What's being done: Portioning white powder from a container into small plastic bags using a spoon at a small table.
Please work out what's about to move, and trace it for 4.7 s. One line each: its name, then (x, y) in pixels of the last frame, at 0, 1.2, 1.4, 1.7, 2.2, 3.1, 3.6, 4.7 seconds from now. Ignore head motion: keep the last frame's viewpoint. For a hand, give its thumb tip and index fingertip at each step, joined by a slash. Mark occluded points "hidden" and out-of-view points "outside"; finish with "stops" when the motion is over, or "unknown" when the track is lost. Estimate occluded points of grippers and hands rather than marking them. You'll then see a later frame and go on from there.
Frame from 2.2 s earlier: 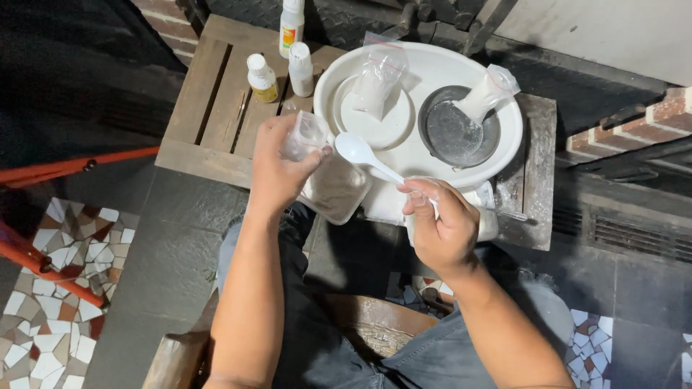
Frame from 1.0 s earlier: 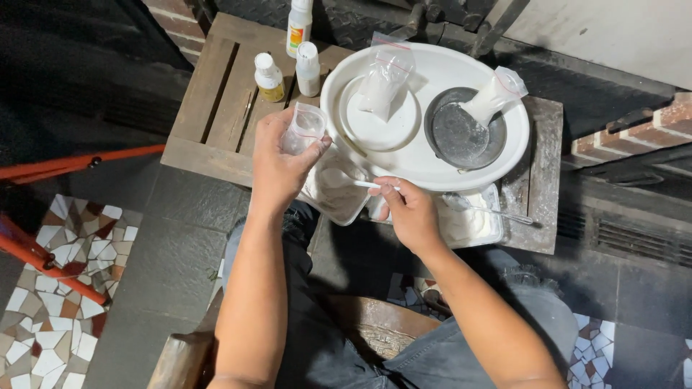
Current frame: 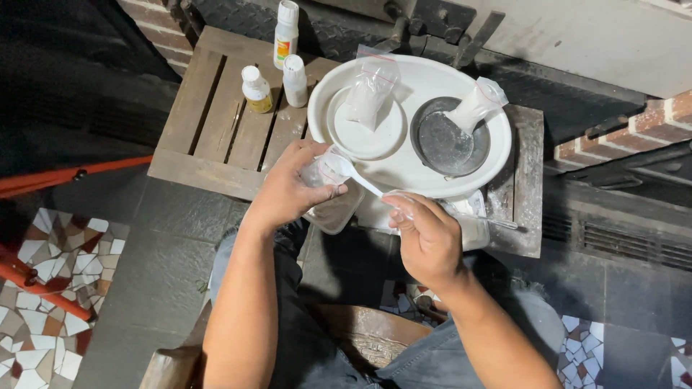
small clear zip bag: (322, 171) (281, 134) (277, 133) (277, 133) (286, 137) (331, 170) (298, 146) (286, 136)
white plastic spoon: (368, 185) (346, 204) (351, 193) (354, 192) (362, 191) (360, 187) (334, 209) (331, 176)
left hand: (343, 191)/(332, 151) (307, 133)/(278, 114) (304, 133)/(275, 113) (303, 134)/(273, 114) (312, 140)/(287, 120) (342, 189)/(336, 150) (317, 161)/(294, 129) (313, 143)/(286, 120)
right hand: (398, 206)/(385, 199) (357, 211)/(348, 207) (364, 208)/(357, 202) (365, 205)/(357, 198) (382, 192)/(374, 189) (385, 202)/(376, 198) (350, 215)/(340, 210) (336, 179)/(339, 191)

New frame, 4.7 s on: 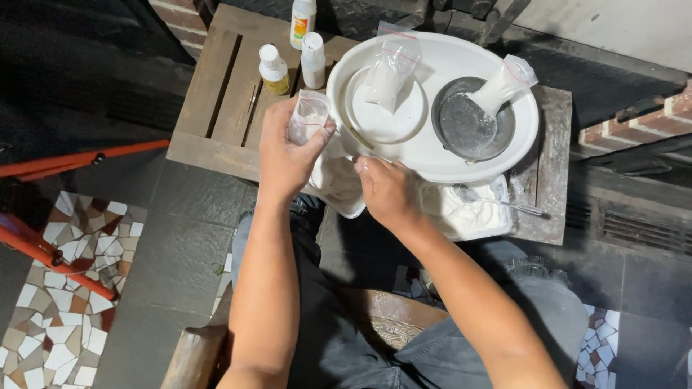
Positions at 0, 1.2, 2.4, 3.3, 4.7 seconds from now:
white plastic spoon: (353, 159) (376, 189) (353, 196) (345, 175) (364, 185)
left hand: (336, 125)/(308, 101) (341, 128)/(314, 107) (330, 123)/(302, 103) (327, 117)/(301, 96) (321, 138)/(305, 119)
right hand: (358, 162)/(361, 175) (383, 200)/(377, 199) (359, 205)/(356, 208) (351, 182)/(347, 182) (378, 198)/(372, 195)

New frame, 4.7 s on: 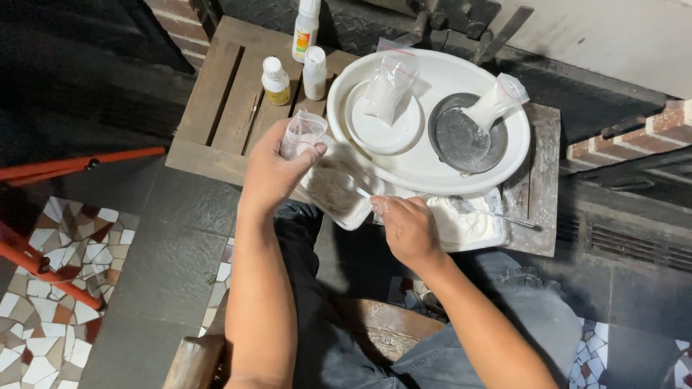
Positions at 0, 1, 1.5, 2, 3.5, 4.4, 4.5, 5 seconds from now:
small clear zip bag: (303, 135) (311, 131) (314, 137) (330, 156) (325, 142) (317, 140) (319, 143) (348, 167)
white plastic spoon: (364, 193) (369, 185) (387, 185) (409, 171) (381, 182) (395, 187) (404, 188) (387, 185)
left hand: (326, 147)/(310, 128) (335, 139)/(314, 107) (339, 147)/(319, 121) (347, 176)/(336, 137) (348, 149)/(327, 126) (342, 151)/(321, 128) (345, 155)/(324, 129) (363, 192)/(352, 150)
right hand: (378, 206)/(372, 204) (378, 192)/(374, 192) (415, 187)/(403, 186) (454, 176)/(439, 174) (394, 188)/(385, 186) (425, 188)/(413, 186) (443, 190)/(429, 185) (412, 196)/(399, 199)

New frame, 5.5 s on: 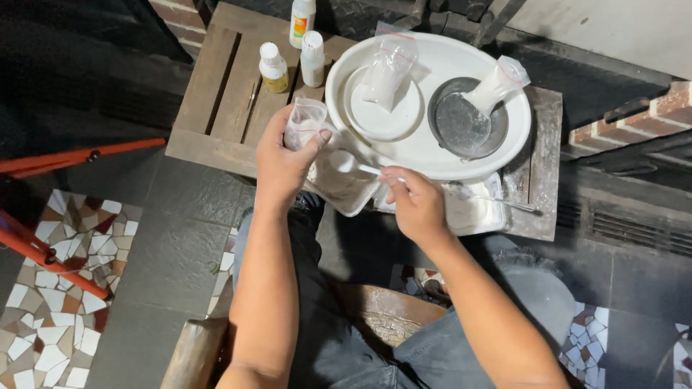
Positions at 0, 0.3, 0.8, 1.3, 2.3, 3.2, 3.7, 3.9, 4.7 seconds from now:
small clear zip bag: (307, 125) (310, 125) (306, 122) (333, 140) (302, 121) (309, 121) (310, 120) (309, 120) (344, 146)
white plastic spoon: (369, 170) (365, 170) (371, 166) (420, 150) (393, 156) (357, 171) (358, 175) (364, 174) (385, 162)
left hand: (332, 131)/(305, 106) (338, 133)/(311, 106) (334, 129)/(304, 104) (351, 159)/(332, 121) (317, 119)/(305, 103) (334, 128)/(314, 110) (333, 127)/(315, 111) (335, 126)/(313, 106) (367, 166)/(347, 124)
right hand: (390, 175)/(381, 171) (377, 170)/(369, 168) (395, 168)/(385, 166) (466, 158)/(453, 153) (428, 168)/(414, 165) (368, 175)/(361, 172) (372, 177)/(364, 173) (385, 173)/(375, 170) (411, 178)/(398, 181)

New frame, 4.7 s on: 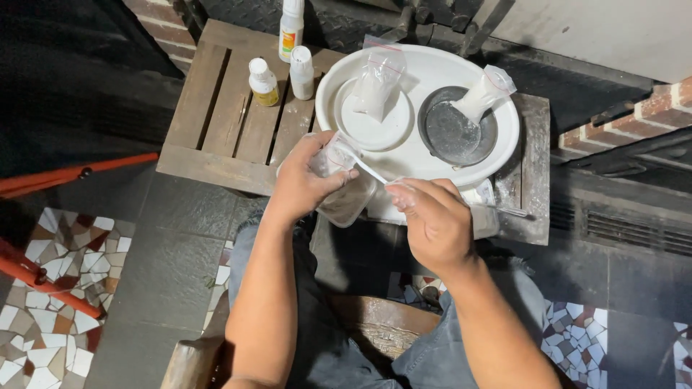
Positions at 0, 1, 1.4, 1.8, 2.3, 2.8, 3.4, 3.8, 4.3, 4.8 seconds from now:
small clear zip bag: (333, 158) (305, 138) (304, 138) (328, 153) (323, 151) (308, 138) (301, 138) (312, 142) (327, 156) (296, 134)
white plastic spoon: (373, 173) (363, 184) (375, 183) (408, 157) (396, 166) (372, 188) (369, 189) (404, 175) (378, 171) (350, 201)
left hand: (357, 176)/(336, 135) (329, 145)/(301, 119) (330, 146)/(300, 120) (342, 175)/(326, 137) (345, 168)/(322, 132) (322, 137)/(313, 115) (323, 137)/(301, 116) (335, 150)/(309, 123) (350, 170)/(330, 130) (322, 141)/(290, 115)
right hand: (400, 189)/(387, 191) (376, 186)/(369, 183) (403, 180)/(392, 177) (450, 163)/(438, 157) (431, 184)/(418, 181) (387, 192)/(381, 191) (388, 190)/(380, 187) (449, 177)/(437, 170) (406, 191)/(395, 191) (366, 198)/(355, 198)

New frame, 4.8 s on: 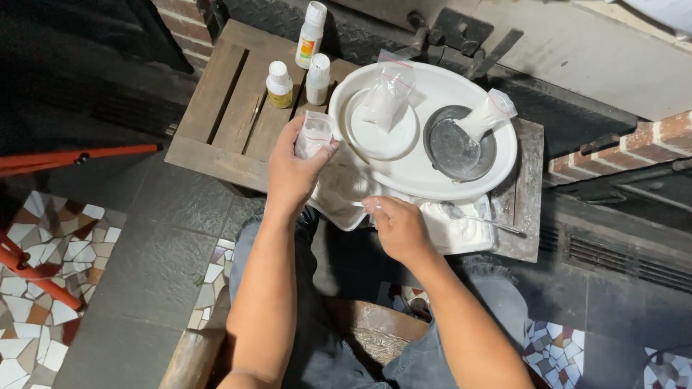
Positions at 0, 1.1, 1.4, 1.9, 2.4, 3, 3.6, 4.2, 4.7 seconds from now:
small clear zip bag: (315, 135) (324, 141) (324, 141) (325, 142) (340, 158) (310, 137) (312, 134) (311, 135) (331, 148)
white plastic spoon: (358, 204) (397, 179) (375, 186) (381, 184) (415, 174) (385, 183) (362, 189) (367, 185) (412, 177)
left hand: (340, 143)/(310, 117) (348, 151)/(319, 119) (349, 151)/(320, 119) (353, 155)/(323, 120) (354, 179)/(340, 138) (340, 145)/(307, 117) (338, 141)/(306, 115) (338, 141)/(306, 118) (356, 163)/(334, 129)
right hand: (374, 203)/(363, 202) (435, 179)/(424, 174) (389, 192)/(379, 188) (405, 189)/(395, 182) (457, 183)/(441, 180) (411, 191)/(398, 192) (376, 193)/(366, 191) (388, 189)/(379, 186) (454, 185)/(441, 178)

